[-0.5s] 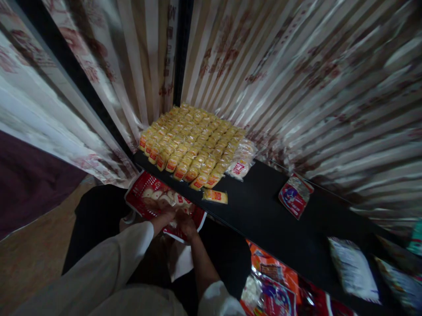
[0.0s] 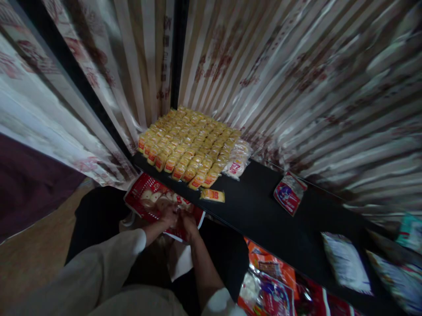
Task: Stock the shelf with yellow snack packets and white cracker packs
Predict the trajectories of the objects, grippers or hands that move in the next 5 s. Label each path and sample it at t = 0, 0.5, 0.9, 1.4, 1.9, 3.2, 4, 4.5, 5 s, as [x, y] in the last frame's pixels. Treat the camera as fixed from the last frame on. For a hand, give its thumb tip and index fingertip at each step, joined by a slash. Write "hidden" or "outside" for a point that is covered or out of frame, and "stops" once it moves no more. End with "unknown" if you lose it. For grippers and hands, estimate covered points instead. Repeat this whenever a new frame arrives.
white cracker pack with red label: hidden [179, 229] [206, 231] [245, 221] [254, 193] [235, 171] stops

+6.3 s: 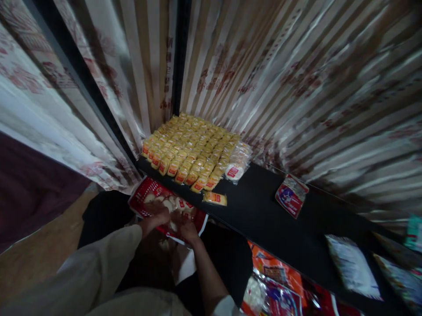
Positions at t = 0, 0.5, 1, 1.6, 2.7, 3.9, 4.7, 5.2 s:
white cracker pack with red label: hidden hidden [182, 219] [191, 226] [248, 215] [235, 177] stops

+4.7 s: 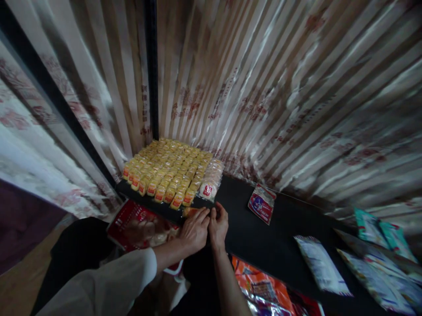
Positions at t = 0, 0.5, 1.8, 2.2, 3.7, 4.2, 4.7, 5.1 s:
yellow snack packet: [189, 212] [189, 213] [187, 203] stops
white cracker pack with red label: hidden hidden hidden hidden hidden [161, 240] [165, 252] [189, 249]
left hand: [205, 226]/[211, 216] [179, 246]/[190, 243] [177, 223]/[185, 211] [175, 223]/[185, 212] unknown
right hand: [215, 209]/[216, 204] [196, 219]/[201, 210] [186, 209]/[190, 205] [187, 208]/[191, 206] unknown

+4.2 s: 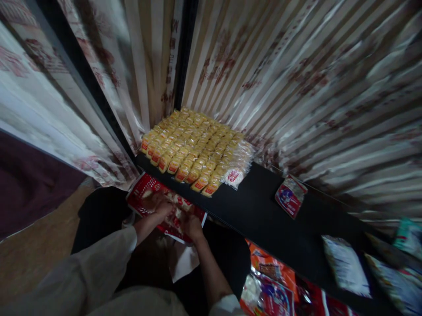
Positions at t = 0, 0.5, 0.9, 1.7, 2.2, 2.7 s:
white cracker pack with red label: [178, 215] [187, 234] [219, 241] [272, 215] [283, 171] [264, 158]
right hand: [182, 221]/[181, 213] [197, 228]/[195, 222] [233, 238]/[225, 224] [271, 219]/[267, 213] [281, 172]/[282, 170] [266, 161]/[266, 159]

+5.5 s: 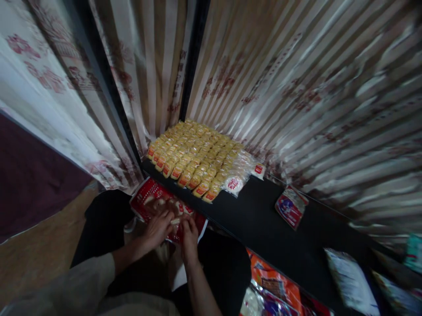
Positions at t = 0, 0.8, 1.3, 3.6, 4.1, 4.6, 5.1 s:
white cracker pack with red label: [177, 220] [219, 238] [244, 218] [232, 189] stops
white cracker pack with red label: hidden hidden hidden hidden hidden [180, 214] [185, 224]
left hand: [170, 224]/[173, 223] [212, 259]/[213, 246] [227, 225]/[233, 219] [194, 198]/[194, 197] unknown
right hand: [184, 218]/[183, 215] [234, 245]/[239, 231] [250, 223]/[246, 215] unknown

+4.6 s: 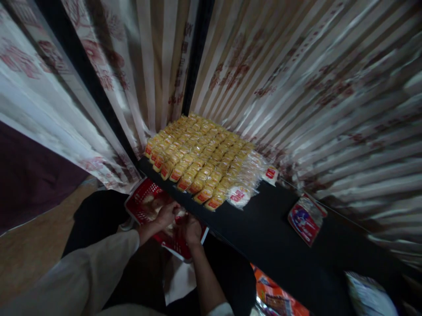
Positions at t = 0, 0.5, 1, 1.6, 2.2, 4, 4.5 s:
white cracker pack with red label: [179, 215] [183, 232] [233, 227] [234, 199] [233, 196] [239, 205] [239, 205]
left hand: [177, 210]/[181, 209] [179, 224]/[181, 221] [230, 242]/[234, 220] [237, 233]/[238, 208] [233, 231]/[236, 207] unknown
right hand: [185, 219]/[183, 215] [188, 241]/[188, 235] [245, 248]/[240, 240] [249, 210]/[244, 208] [247, 206]/[249, 200] unknown

